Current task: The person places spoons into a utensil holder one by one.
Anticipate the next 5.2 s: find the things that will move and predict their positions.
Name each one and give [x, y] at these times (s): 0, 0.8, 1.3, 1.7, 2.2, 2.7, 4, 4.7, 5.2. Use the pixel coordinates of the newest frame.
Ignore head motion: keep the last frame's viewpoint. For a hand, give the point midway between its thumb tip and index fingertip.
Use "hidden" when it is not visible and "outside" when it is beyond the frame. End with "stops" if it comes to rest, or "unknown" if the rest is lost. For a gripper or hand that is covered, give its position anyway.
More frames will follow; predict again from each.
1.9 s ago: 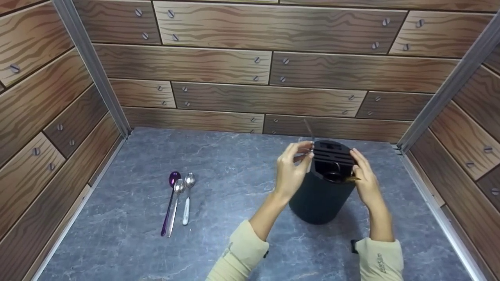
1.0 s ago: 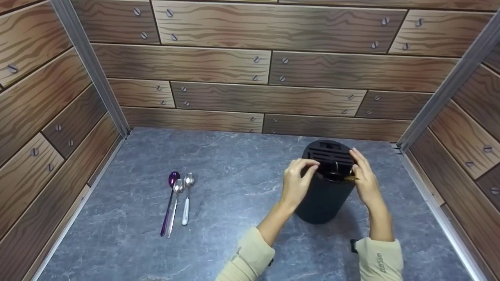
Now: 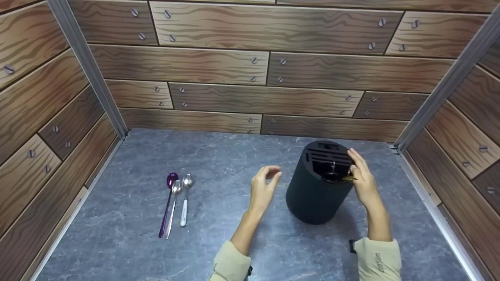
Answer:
white-handled spoon: [185, 200] [185, 200] [185, 200] [185, 200] [185, 200] [189, 185] [197, 179] [207, 169] [215, 162]
left hand: [287, 174] [246, 176] [229, 181] [215, 185] [199, 195] [194, 199] [204, 193] [216, 179] [223, 174]

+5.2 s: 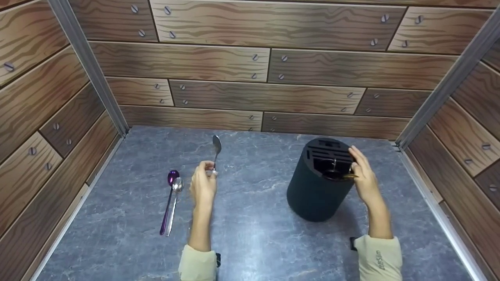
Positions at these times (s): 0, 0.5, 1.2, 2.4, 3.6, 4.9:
white-handled spoon: [215, 160] [225, 156] [239, 152] [262, 149] [310, 143] [325, 165]
left hand: [223, 171] [232, 168] [246, 165] [269, 160] [314, 152] [294, 174]

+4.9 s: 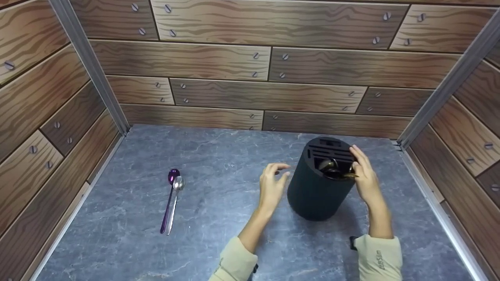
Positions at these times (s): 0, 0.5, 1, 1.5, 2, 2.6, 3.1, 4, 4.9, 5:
long silver spoon: [174, 204] [174, 204] [174, 204] [174, 204] [174, 204] [176, 194] [176, 194] [180, 194] [191, 192] [191, 191]
left hand: [295, 173] [263, 170] [232, 175] [202, 189] [187, 201] [184, 206] [184, 205] [187, 202] [200, 193] [200, 192]

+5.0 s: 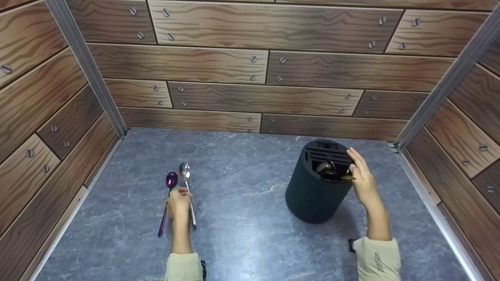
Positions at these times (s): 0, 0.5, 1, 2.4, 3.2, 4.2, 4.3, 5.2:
long silver spoon: [189, 194] [192, 188] [198, 183] [235, 172] [273, 162] [324, 159] [327, 160] [328, 165]
left hand: [198, 195] [201, 190] [207, 186] [244, 176] [281, 165] [324, 165] [324, 167] [276, 174]

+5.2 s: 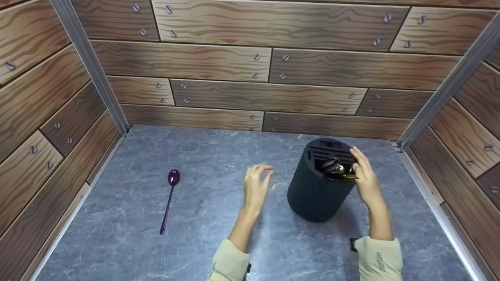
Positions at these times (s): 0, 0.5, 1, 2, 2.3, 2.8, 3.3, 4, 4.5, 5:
long purple spoon: [169, 201] [169, 201] [169, 201] [169, 201] [173, 190] [175, 190] [173, 190] [178, 196] [183, 189] [188, 184]
left hand: [279, 173] [243, 173] [211, 175] [184, 191] [182, 200] [179, 200] [177, 199] [182, 197] [188, 189] [194, 184]

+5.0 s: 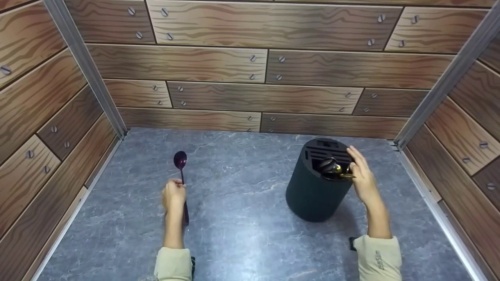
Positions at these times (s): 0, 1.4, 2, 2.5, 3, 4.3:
long purple spoon: [184, 186] [211, 166] [232, 162] [257, 155] [288, 145] [325, 155]
left hand: [192, 186] [219, 170] [240, 164] [265, 157] [294, 150] unknown

